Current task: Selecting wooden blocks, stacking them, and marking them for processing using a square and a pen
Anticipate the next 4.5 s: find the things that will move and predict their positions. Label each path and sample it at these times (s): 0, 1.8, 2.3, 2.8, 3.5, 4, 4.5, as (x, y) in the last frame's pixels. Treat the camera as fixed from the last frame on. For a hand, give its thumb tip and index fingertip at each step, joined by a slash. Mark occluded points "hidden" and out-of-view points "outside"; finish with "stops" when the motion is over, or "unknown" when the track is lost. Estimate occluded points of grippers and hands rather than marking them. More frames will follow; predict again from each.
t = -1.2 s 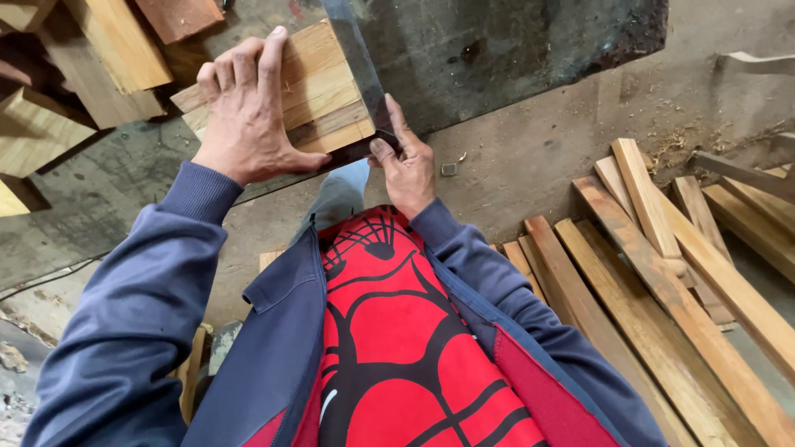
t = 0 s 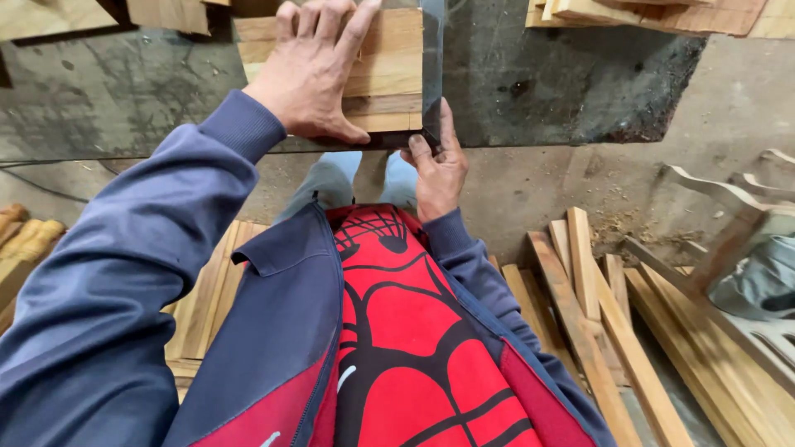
metal try square with dark handle: (432, 68) (433, 92) (431, 121) (434, 115) (432, 90) (432, 103) (429, 85)
right hand: (414, 135)/(445, 103) (419, 128)/(447, 103) (415, 140)/(459, 117) (417, 148)/(420, 144) (415, 140)/(417, 136) (420, 141)/(416, 142) (420, 137)/(412, 135)

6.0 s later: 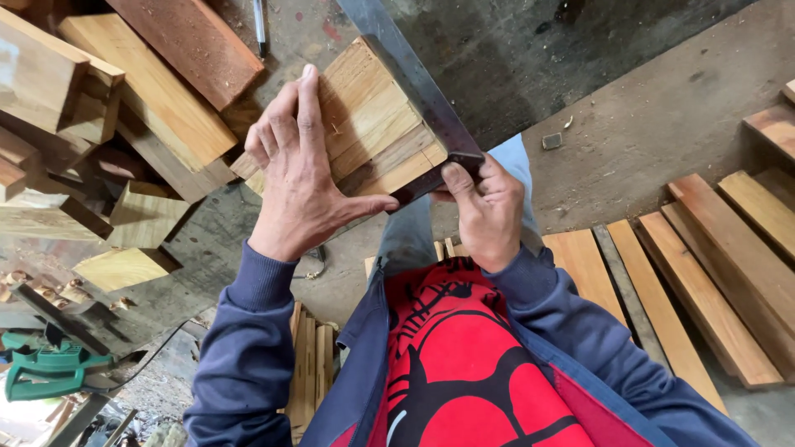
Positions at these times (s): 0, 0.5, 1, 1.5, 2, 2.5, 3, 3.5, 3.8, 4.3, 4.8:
metal try square with dark handle: (422, 89) (441, 117) (442, 116) (478, 104) (393, 123) (325, 168) (270, 371) (282, 206) (420, 134) (473, 106) (459, 74)
ballpoint pen with black ends: (260, 24) hidden hidden hidden hidden hidden (217, 53) (403, 191) (546, 297) (487, 230) (446, 230)
left hand: (406, 207)/(309, 76) (402, 199)/(308, 84) (401, 208)/(308, 90) (384, 219)/(310, 104) (384, 245)/(307, 127) (408, 283)/(388, 250) (390, 430)/(378, 394) (444, 315)/(415, 290) (483, 328)/(428, 258) (368, 222)/(296, 120) (375, 213)/(306, 115)
right hand: (449, 165)/(443, 161) (449, 171)/(446, 164) (446, 174)/(450, 167) (479, 199)/(486, 188) (425, 197)/(423, 187) (417, 278)/(410, 258) (239, 21)/outside (438, 300)/(409, 258) (496, 265)/(500, 271) (483, 207)/(480, 204) (453, 182)/(471, 182)

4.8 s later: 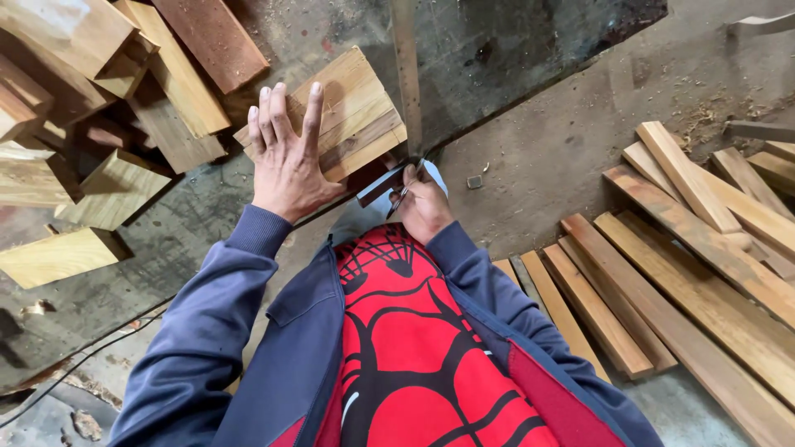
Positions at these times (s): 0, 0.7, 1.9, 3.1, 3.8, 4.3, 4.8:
metal try square with dark handle: (409, 93) (348, 95) (361, 101) (361, 106) (362, 107) (348, 102) (346, 102)
ballpoint pen with black ends: (399, 201) (428, 174) (420, 170) (415, 164) (414, 163) (446, 148) (359, 74)
left hand: (352, 173)/(316, 88) (347, 185)/(308, 89) (380, 181)/(358, 108) (373, 176)/(358, 109) (381, 172)/(357, 107) (372, 175)/(356, 109) (368, 185)/(354, 111)
right hand: (403, 171)/(416, 170) (400, 169)/(408, 178) (391, 164)/(392, 170) (386, 161)/(387, 166) (384, 160)/(392, 173) (435, 118)/(416, 126) (344, 71)/(337, 56)

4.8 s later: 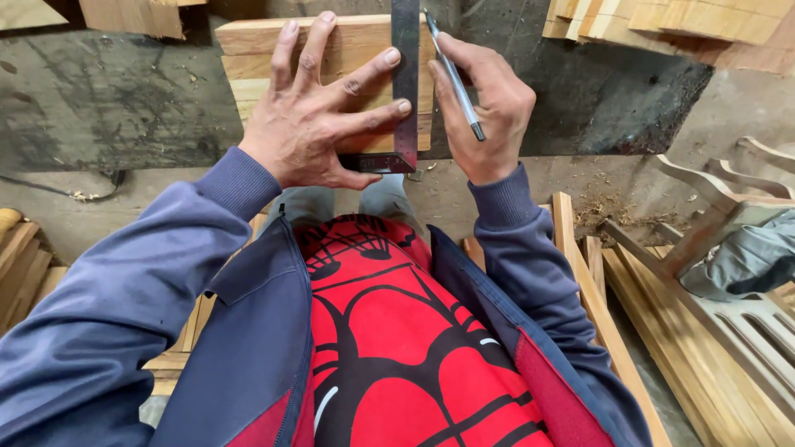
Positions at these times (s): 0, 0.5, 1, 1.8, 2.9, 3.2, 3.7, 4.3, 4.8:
metal try square with dark handle: (405, 84) (406, 90) (410, 93) (411, 81) (529, 94) (535, 74) (477, 90) (294, 94) (268, 75)
ballpoint pen with black ends: (453, 77) (450, 131) (449, 191) (444, 165) (561, 190) (569, 194) (551, 228) (373, 186) (290, 63)
left hand: (378, 187)/(410, 103) (384, 186)/(411, 105) (391, 185)/(408, 106) (380, 194)/(417, 102) (385, 165)/(401, 68) (367, 172)/(389, 75) (437, 286)/(434, 238) (317, 201)/(317, 188) (311, 179)/(311, 170)
right hand: (437, 61)/(442, 39) (433, 113)/(431, 103) (434, 174)/(431, 168) (408, 160)/(404, 171) (526, 180)/(523, 184) (532, 185)/(530, 197) (480, 206)/(495, 209) (331, 190)/(339, 160) (293, 59)/(265, 50)

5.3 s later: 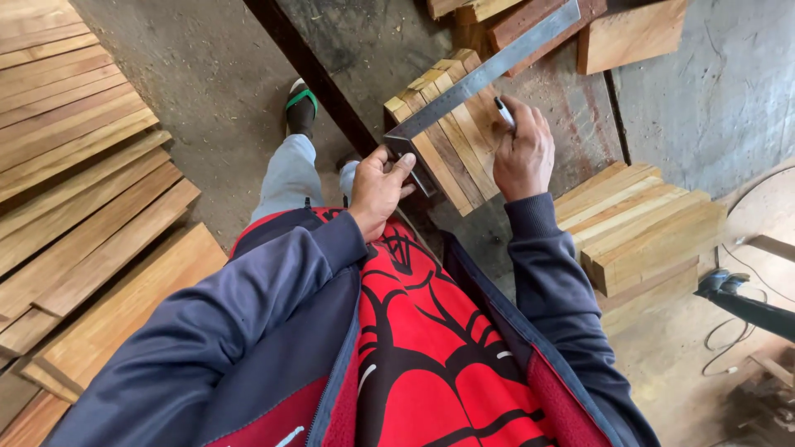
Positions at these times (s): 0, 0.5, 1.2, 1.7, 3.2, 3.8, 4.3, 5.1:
ballpoint pen with black ends: (504, 113) (503, 112) (503, 110) (503, 110) (616, 71) (599, 95) (566, 80) (507, 68)
right hand: (502, 115)/(503, 98) (497, 112)/(498, 96) (499, 108)/(497, 90) (499, 110)/(497, 94) (612, 81)/(598, 85) (615, 94)/(612, 91) (562, 78)/(578, 68) (498, 68)/(510, 56)

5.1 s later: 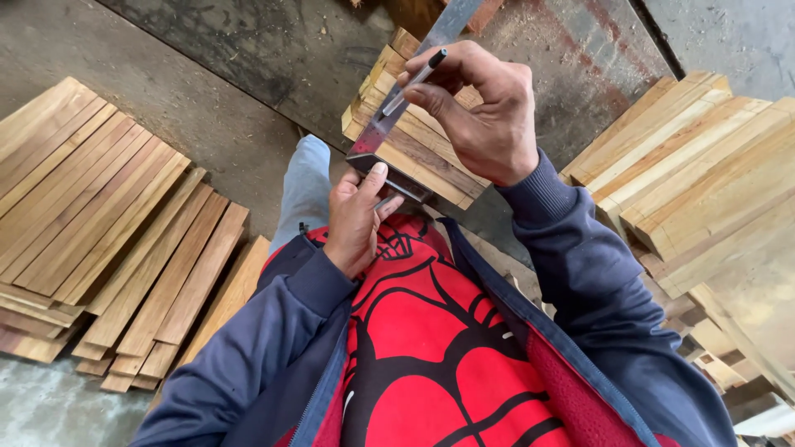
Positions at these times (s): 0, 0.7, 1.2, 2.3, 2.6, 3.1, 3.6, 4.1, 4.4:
metal try square with dark handle: (395, 106) (381, 124) (381, 123) (402, 93) (404, 92) (406, 88) (408, 85) (415, 92) (469, 146)
ballpoint pen with black ends: (412, 84) (369, 98) (372, 93) (431, 3) outside (477, 81) (479, 82) (507, 74) (564, 194)
left hand: (380, 166)/(381, 156) (376, 168)/(380, 158) (376, 168)/(381, 159) (374, 168)/(378, 164) (375, 168)/(380, 161) (380, 162)/(381, 163) (380, 167)/(380, 160) (382, 181)/(381, 174) (401, 225)/(398, 216)
right hand: (401, 88)/(411, 68) (362, 100)/(368, 87) (362, 94)/(368, 87) outside outside (457, 98)/(469, 82) (458, 91)/(475, 94) (477, 78)/(493, 58) (534, 184)/(517, 166)

